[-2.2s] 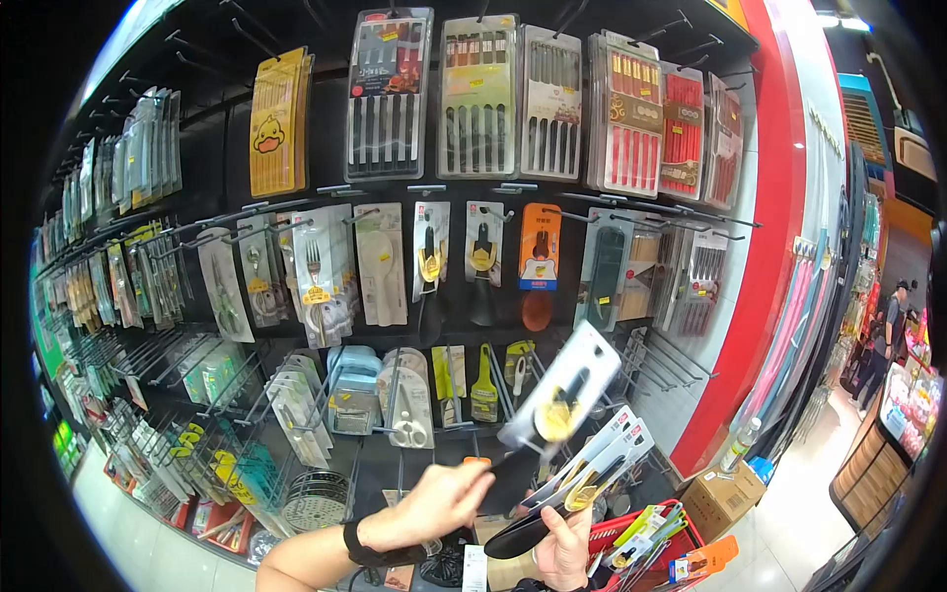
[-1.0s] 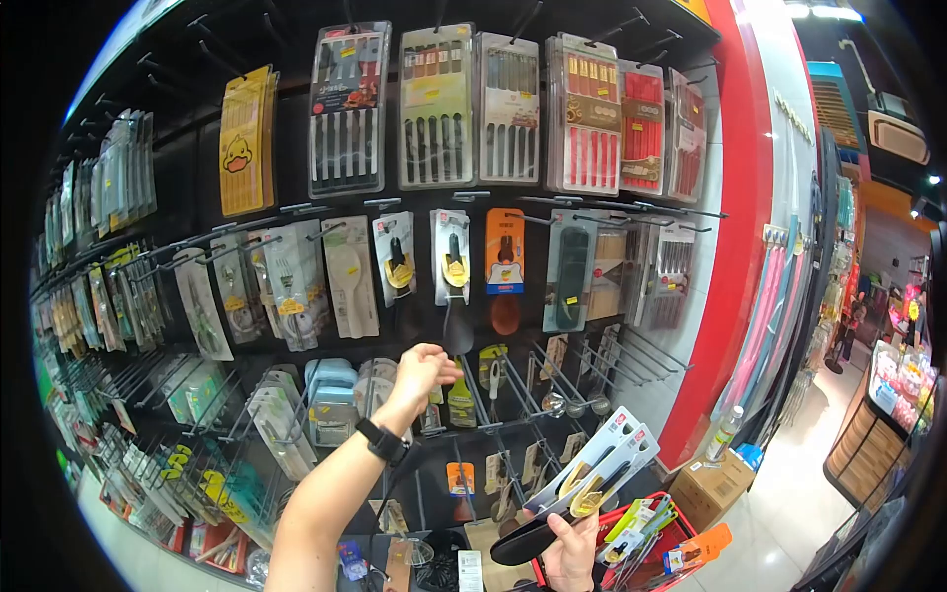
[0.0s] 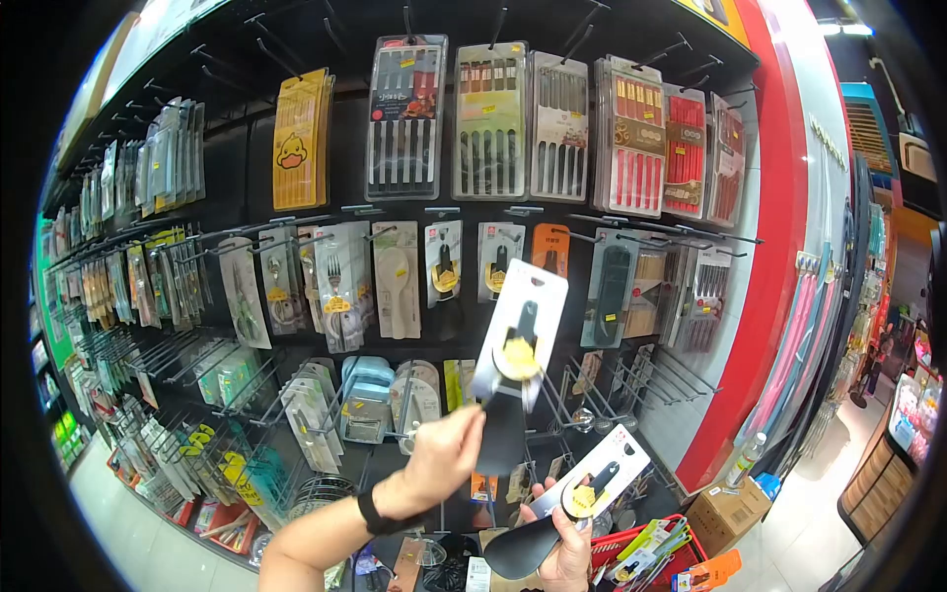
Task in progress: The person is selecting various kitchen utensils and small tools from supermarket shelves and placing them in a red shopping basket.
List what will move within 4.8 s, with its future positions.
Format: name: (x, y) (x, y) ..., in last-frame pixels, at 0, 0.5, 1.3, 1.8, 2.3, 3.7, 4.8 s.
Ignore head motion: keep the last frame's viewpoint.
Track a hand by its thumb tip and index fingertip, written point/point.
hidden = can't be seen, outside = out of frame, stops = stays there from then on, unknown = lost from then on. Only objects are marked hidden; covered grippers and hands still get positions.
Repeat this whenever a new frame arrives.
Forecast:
black rice paddle on white card: (513, 366) (501, 301) (499, 291) stops
black rice paddle on white card: (574, 505) (589, 510) (569, 503) (436, 317) (453, 309) (438, 283) (438, 283)
left hand: (482, 406)/(481, 399) (485, 327)/(483, 331) (524, 532)/(527, 523) (428, 367)/(434, 374) (438, 336)/(433, 343) (491, 579)/(493, 566) (520, 581)/(520, 571)
right hand: (554, 509)/(582, 475) (567, 521)/(576, 490) (555, 506)/(572, 477) (552, 516)/(554, 476) (651, 517)/(660, 484) (635, 534)/(639, 530) (653, 548)/(657, 545)

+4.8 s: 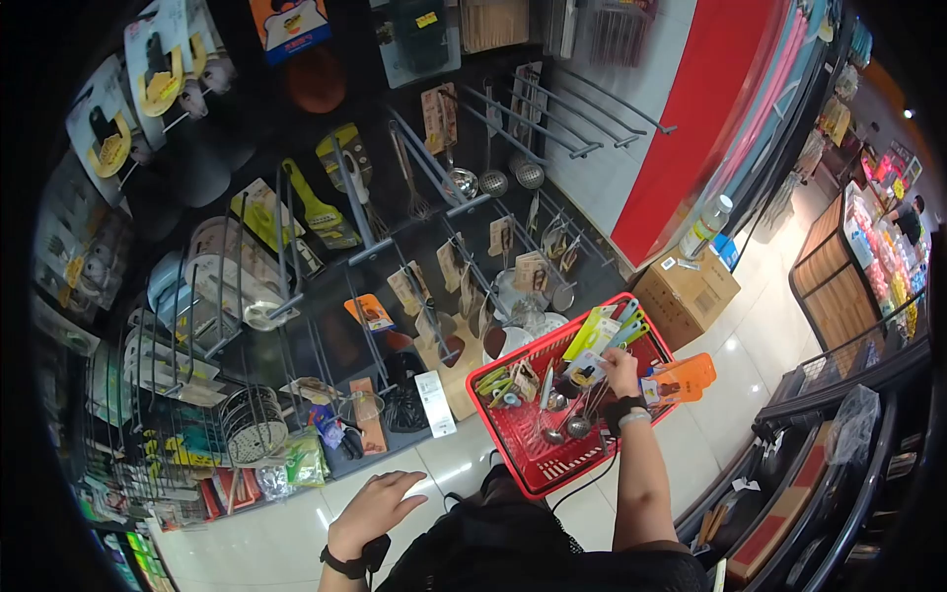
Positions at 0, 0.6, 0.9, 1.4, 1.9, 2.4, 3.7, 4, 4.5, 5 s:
black rice paddle on white card: (583, 373) (476, 439) (402, 477) (106, 349) (80, 231) (111, 172) stops
black rice paddle on white card: hidden (485, 461) (413, 503) (352, 516) (323, 508) (350, 505) (170, 114) (202, 112) (178, 87) (178, 87)
left hand: (426, 495)/(424, 472) (380, 474)/(410, 440) (367, 520)/(390, 495) (121, 441)/(132, 418) (77, 312)/(95, 294) (144, 274)/(159, 257) (164, 161)/(182, 178) (190, 175)/(198, 183) (226, 413)/(235, 376) (380, 503)/(380, 479)
right hand: (603, 360)/(608, 355) (590, 384)/(583, 369) (486, 407)/(474, 383) (464, 465)/(461, 443) (430, 462)/(426, 442) (460, 467)/(460, 442) (450, 512)/(486, 417) (559, 434)/(583, 379) (574, 382)/(571, 382) (532, 366)/(539, 366)

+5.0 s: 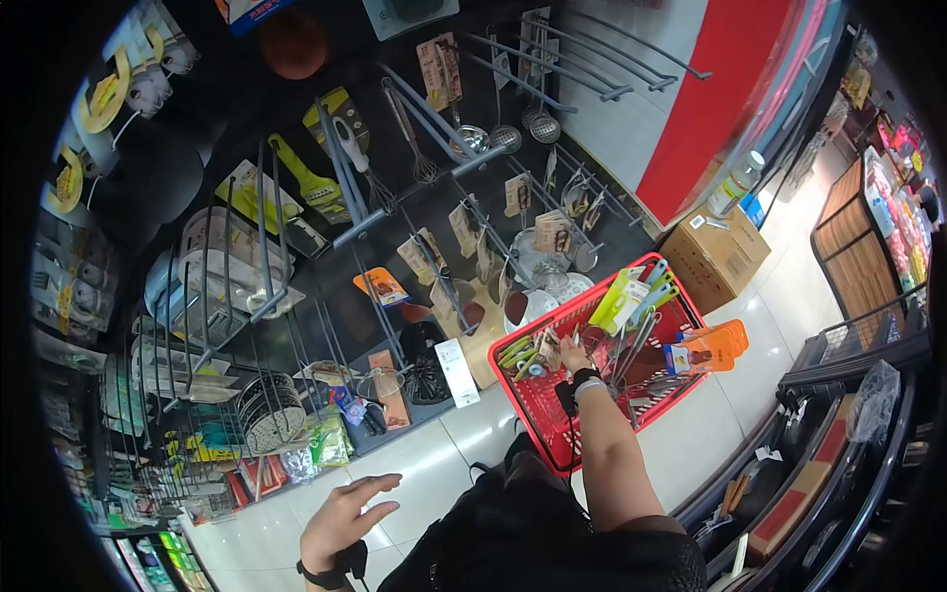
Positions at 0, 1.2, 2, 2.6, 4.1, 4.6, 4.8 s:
white-handled whisk on green card: hidden (528, 422) (387, 330) (381, 275) (353, 159) stops
left hand: (399, 507)/(398, 480) (510, 473)/(488, 424) (371, 346)/(391, 327) (369, 281)/(373, 268) (389, 414)/(392, 404) (397, 464)/(397, 453) (409, 466)/(409, 455)
right hand: (560, 334)/(567, 333) (580, 432)/(561, 423) (448, 521)/(441, 476) (513, 493)/(514, 452) (550, 359)/(545, 332) (535, 372)/(528, 349) (532, 373)/(528, 354)

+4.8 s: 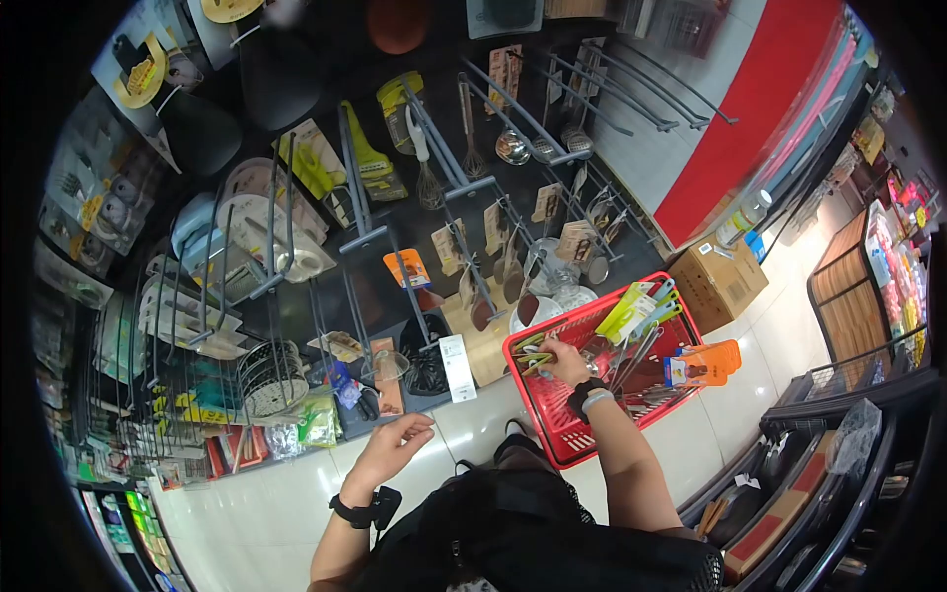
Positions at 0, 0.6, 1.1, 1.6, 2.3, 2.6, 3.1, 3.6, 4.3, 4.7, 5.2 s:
steel ladle on card: hidden hidden hidden (614, 366) (549, 397) (507, 357) (495, 344) (556, 293) (597, 195) (582, 180) (512, 113)
steel ladle on card: hidden hidden hidden hidden (538, 386) (499, 354) (475, 333) (427, 308) (392, 324) (390, 328) (391, 344)
left hand: (431, 432)/(430, 422) (437, 446)/(435, 435) (443, 452)/(439, 443) (462, 449)/(459, 437) (492, 427)/(481, 381) (479, 438)/(479, 396) (463, 422)/(456, 387) (422, 394)/(416, 372) (396, 407)/(392, 386) (394, 409)/(390, 391) (392, 435)/(382, 407)
right hand: (541, 365)/(539, 346) (557, 367)/(564, 346) (562, 357)/(567, 343) (625, 354)/(622, 353) (588, 374)/(571, 361) (480, 384)/(516, 331) (451, 384)/(505, 326) (528, 293)/(572, 253) (567, 206)/(627, 178) (551, 196)/(606, 163) (493, 130)/(532, 101)

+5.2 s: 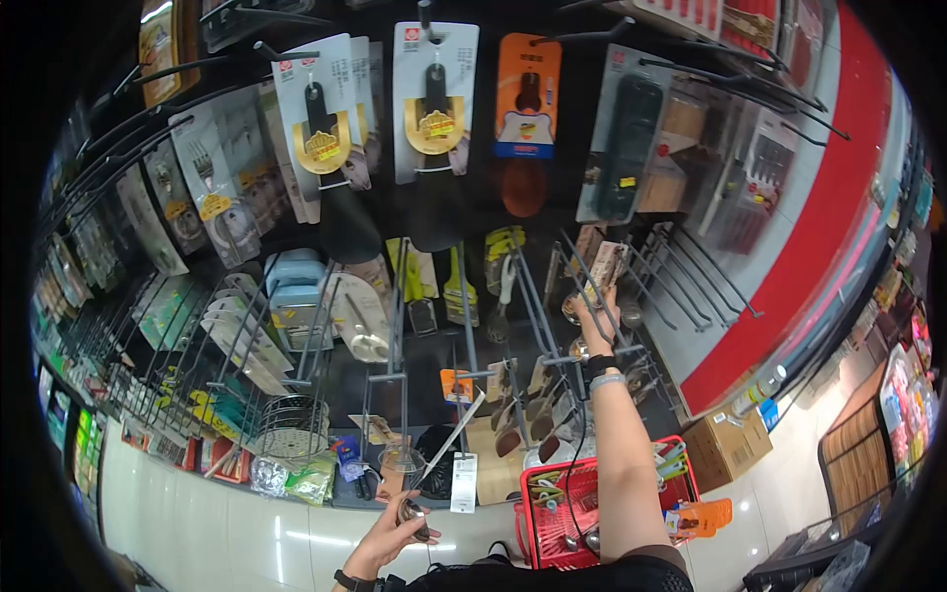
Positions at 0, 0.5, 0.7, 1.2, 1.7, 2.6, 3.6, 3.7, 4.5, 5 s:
steel ladle on card: (445, 448) (470, 455) (497, 456) (631, 420) (653, 371) (625, 319) (601, 290) stops
blue-handled whisk on green card: hidden hidden hidden hidden hidden hidden hidden hidden (565, 519) (604, 549)
left hand: (421, 518)/(417, 494) (438, 520)/(439, 493) (465, 514)/(464, 487) (510, 509)/(504, 469) (480, 516)/(482, 499) (464, 517)/(469, 508) (440, 517)/(447, 514) (449, 519)/(454, 518) (459, 528)/(462, 527) (525, 557)/(527, 509)
right hand: (576, 298)/(612, 280) (574, 336)/(590, 323) (542, 426)/(546, 406) (610, 409)/(655, 381) (630, 365)/(683, 349) (601, 320)/(643, 298) (600, 450)/(607, 438) (581, 488)/(594, 467) (575, 496)/(575, 491) (652, 502)/(653, 496)

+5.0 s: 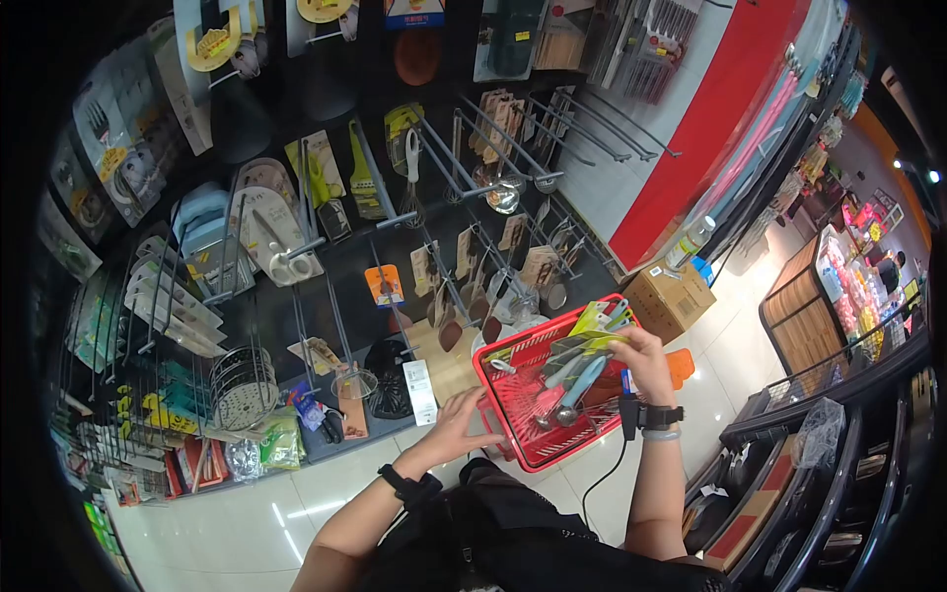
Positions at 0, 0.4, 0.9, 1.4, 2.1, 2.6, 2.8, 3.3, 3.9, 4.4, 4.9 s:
blue-handled whisk on green card: (583, 385) (545, 429) (506, 410) (463, 333) (439, 261) (395, 175) (388, 184) (396, 165) (396, 165) (396, 165) hidden
white-handled whisk on green card: (568, 376) (532, 413) (497, 400) (407, 362) (366, 373) (356, 374) (350, 380) (400, 353) (460, 254) (428, 187) (411, 174)
blue-handled whisk on green card: (556, 376) (517, 405) (484, 399) (388, 369) (353, 383) (344, 388) (342, 397) (387, 370) (376, 377) (370, 378) (374, 369)
left hand: (504, 432)/(487, 380) (513, 465)/(515, 425) (489, 447)/(495, 446) (423, 406)/(426, 404) (393, 413)/(398, 414) (383, 420)/(386, 418) (378, 421)/(383, 418) (410, 407)/(416, 402) (400, 408)/(411, 406) (393, 412)/(404, 409) (393, 403)/(404, 402)
right hand: (611, 341)/(610, 335) (578, 356)/(572, 350) (494, 407)/(503, 382) (464, 335)/(494, 296) (458, 284)/(481, 242) (419, 206)/(434, 165) (405, 224)/(427, 189) (385, 364)/(404, 309) (437, 269)/(492, 211) (408, 203)/(447, 158) (379, 312)/(400, 262)

